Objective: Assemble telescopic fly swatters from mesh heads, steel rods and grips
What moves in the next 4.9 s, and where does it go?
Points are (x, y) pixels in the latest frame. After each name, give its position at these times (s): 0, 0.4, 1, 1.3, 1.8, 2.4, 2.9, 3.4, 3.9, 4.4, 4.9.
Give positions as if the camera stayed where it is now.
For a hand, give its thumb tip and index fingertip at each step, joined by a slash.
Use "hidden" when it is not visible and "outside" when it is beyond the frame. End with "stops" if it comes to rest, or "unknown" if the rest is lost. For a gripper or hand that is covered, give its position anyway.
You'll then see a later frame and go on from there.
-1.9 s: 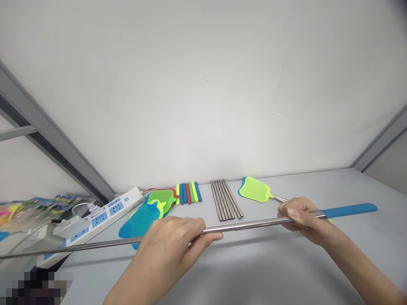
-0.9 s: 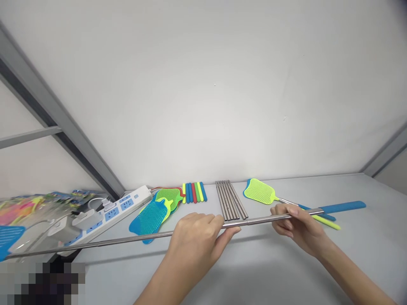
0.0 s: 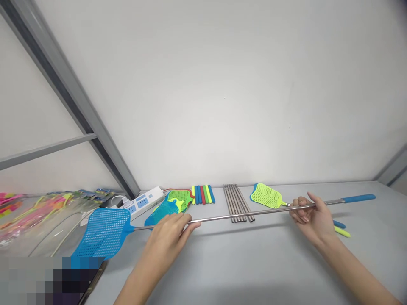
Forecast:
blue telescopic fly swatter: (228, 217) (248, 221) (283, 242) (292, 244) (279, 246) (269, 250) (280, 245) (277, 247) (287, 238) (287, 248) (284, 248)
left hand: (197, 225)/(191, 232) (211, 228)/(205, 233) (223, 242)/(221, 246) (219, 241)/(213, 248) (220, 248)/(214, 256) (224, 253)/(213, 259) (218, 243)/(209, 250) (222, 252)/(215, 259) (215, 242)/(210, 254) (220, 256)/(216, 265) (221, 256)/(216, 266)
right hand: (307, 194)/(305, 207) (281, 205)/(279, 213) (244, 232)/(240, 236) (250, 232)/(248, 241) (249, 236)/(248, 263) (247, 242)/(250, 268) (252, 235)/(264, 255) (252, 235)/(257, 263) (257, 232)/(264, 258) (256, 239)/(254, 269) (254, 236)/(246, 268)

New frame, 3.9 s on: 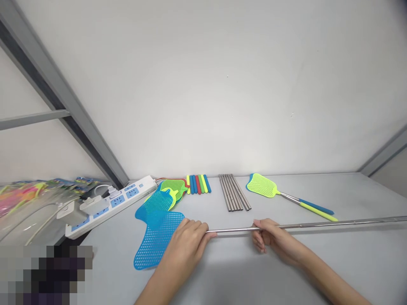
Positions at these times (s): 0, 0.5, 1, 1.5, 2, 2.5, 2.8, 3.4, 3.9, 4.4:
blue telescopic fly swatter: (286, 226) (285, 235) (283, 235) (283, 237) (280, 239) (278, 239) (278, 237) (281, 240) (282, 245) (282, 244)
left hand: (213, 233)/(207, 244) (218, 245)/(213, 254) (219, 245)/(213, 255) (218, 245)/(214, 254) (220, 247)/(216, 255) (221, 248)/(217, 256) (222, 248)/(218, 256) (223, 251)/(220, 259) (224, 259)/(222, 267) (223, 259)/(222, 267)
right hand: (255, 221)/(262, 245) (254, 228)/(252, 256) (252, 224)/(244, 256) (250, 224)/(243, 257) (250, 225)/(244, 259) (250, 225)/(246, 259) (246, 229)/(250, 259) (245, 229)/(249, 271) (239, 238)/(245, 286) (236, 235)/(241, 289)

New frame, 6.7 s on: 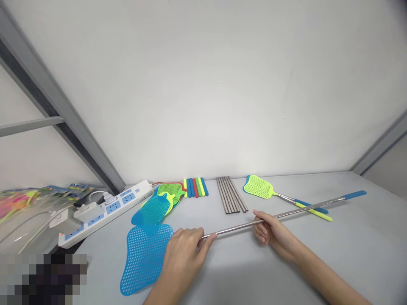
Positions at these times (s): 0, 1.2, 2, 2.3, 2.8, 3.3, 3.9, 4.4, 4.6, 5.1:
blue telescopic fly swatter: (253, 223) (252, 236) (253, 239) (253, 239) (253, 241) (254, 243) (256, 243) (251, 244) (253, 244) (266, 233)
left hand: (213, 235)/(201, 251) (213, 240)/(199, 255) (211, 240)/(201, 260) (208, 242)/(202, 261) (216, 246)/(205, 263) (218, 247)/(208, 264) (221, 248)/(211, 262) (226, 248)/(215, 261) (227, 247)/(216, 260) (224, 243)/(220, 250)
right hand: (257, 212)/(269, 231) (249, 226)/(256, 248) (247, 228)/(254, 254) (247, 229)/(255, 255) (246, 230)/(253, 259) (247, 229)/(251, 262) (247, 229)/(251, 262) (245, 231)/(249, 263) (244, 232)/(249, 264) (246, 229)/(255, 250)

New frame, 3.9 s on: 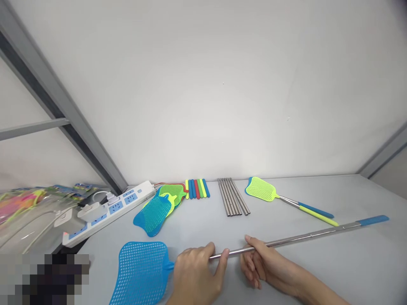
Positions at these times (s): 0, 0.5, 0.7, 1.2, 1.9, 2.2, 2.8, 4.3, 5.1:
blue telescopic fly swatter: (258, 247) (253, 248) (255, 248) (268, 238) (270, 228) (267, 229) (265, 232) (272, 228) (283, 220)
left hand: (222, 252)/(212, 266) (227, 252)/(216, 265) (227, 251)/(217, 263) (224, 247)/(221, 253) (206, 237)/(211, 240) (197, 244)/(206, 252) (194, 248)/(204, 254) (200, 231)/(206, 216) (193, 218)/(186, 216)
right hand: (248, 233)/(252, 268) (246, 234)/(250, 268) (245, 235)/(251, 269) (248, 232)/(256, 255) (253, 223)/(262, 240) (253, 222)/(260, 243) (251, 224)/(255, 248) (253, 223)/(258, 245) (263, 215)/(269, 236)

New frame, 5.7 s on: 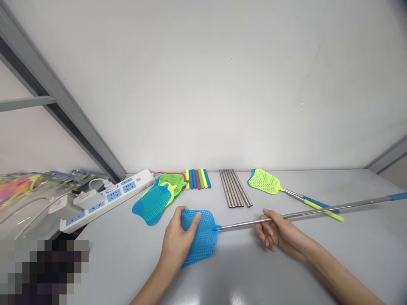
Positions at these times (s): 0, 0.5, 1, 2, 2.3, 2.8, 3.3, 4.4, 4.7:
blue telescopic fly swatter: (293, 216) (294, 219) (296, 220) (298, 223) (302, 222) (289, 210) (292, 208) stops
left hand: (197, 214)/(190, 212) (199, 215)/(191, 212) (200, 217)/(192, 213) (202, 218)/(193, 214) (202, 214)/(194, 211) (195, 209)/(188, 205) (190, 206)/(186, 203) (192, 208)/(201, 204) (196, 211)/(202, 206)
right hand: (265, 209)/(273, 232) (262, 213)/(269, 236) (260, 214)/(268, 239) (257, 217)/(265, 242) (259, 214)/(269, 239) (270, 205)/(282, 223) (276, 199)/(286, 218) (287, 193)/(291, 210) (285, 195)/(289, 211)

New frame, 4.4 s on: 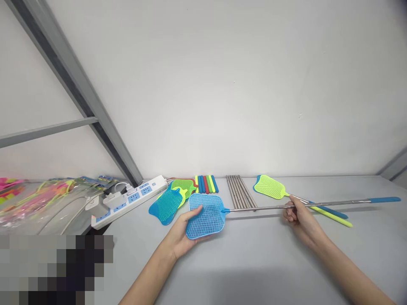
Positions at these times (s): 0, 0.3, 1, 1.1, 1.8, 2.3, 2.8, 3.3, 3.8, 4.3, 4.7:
blue telescopic fly swatter: (293, 206) (293, 207) (292, 211) (291, 212) (283, 214) (282, 214) (281, 213) (278, 214) (279, 224) (276, 227) (276, 226)
left hand: (202, 207)/(210, 205) (206, 210)/(211, 206) (216, 221)/(217, 206) (219, 225)/(222, 214) (223, 232)/(224, 237) (222, 232)/(226, 235) (226, 234)/(227, 237) (226, 237)/(220, 247) (228, 244)/(225, 256) (227, 244)/(223, 257) (227, 244)/(221, 257)
right hand: (290, 196)/(295, 212) (288, 198)/(293, 213) (283, 202)/(290, 219) (281, 204)/(287, 220) (278, 204)/(285, 222) (277, 205)/(282, 221) (278, 202)/(282, 214) (296, 194)/(301, 201) (301, 201)/(310, 216) (298, 203)/(307, 219) (300, 203)/(307, 219)

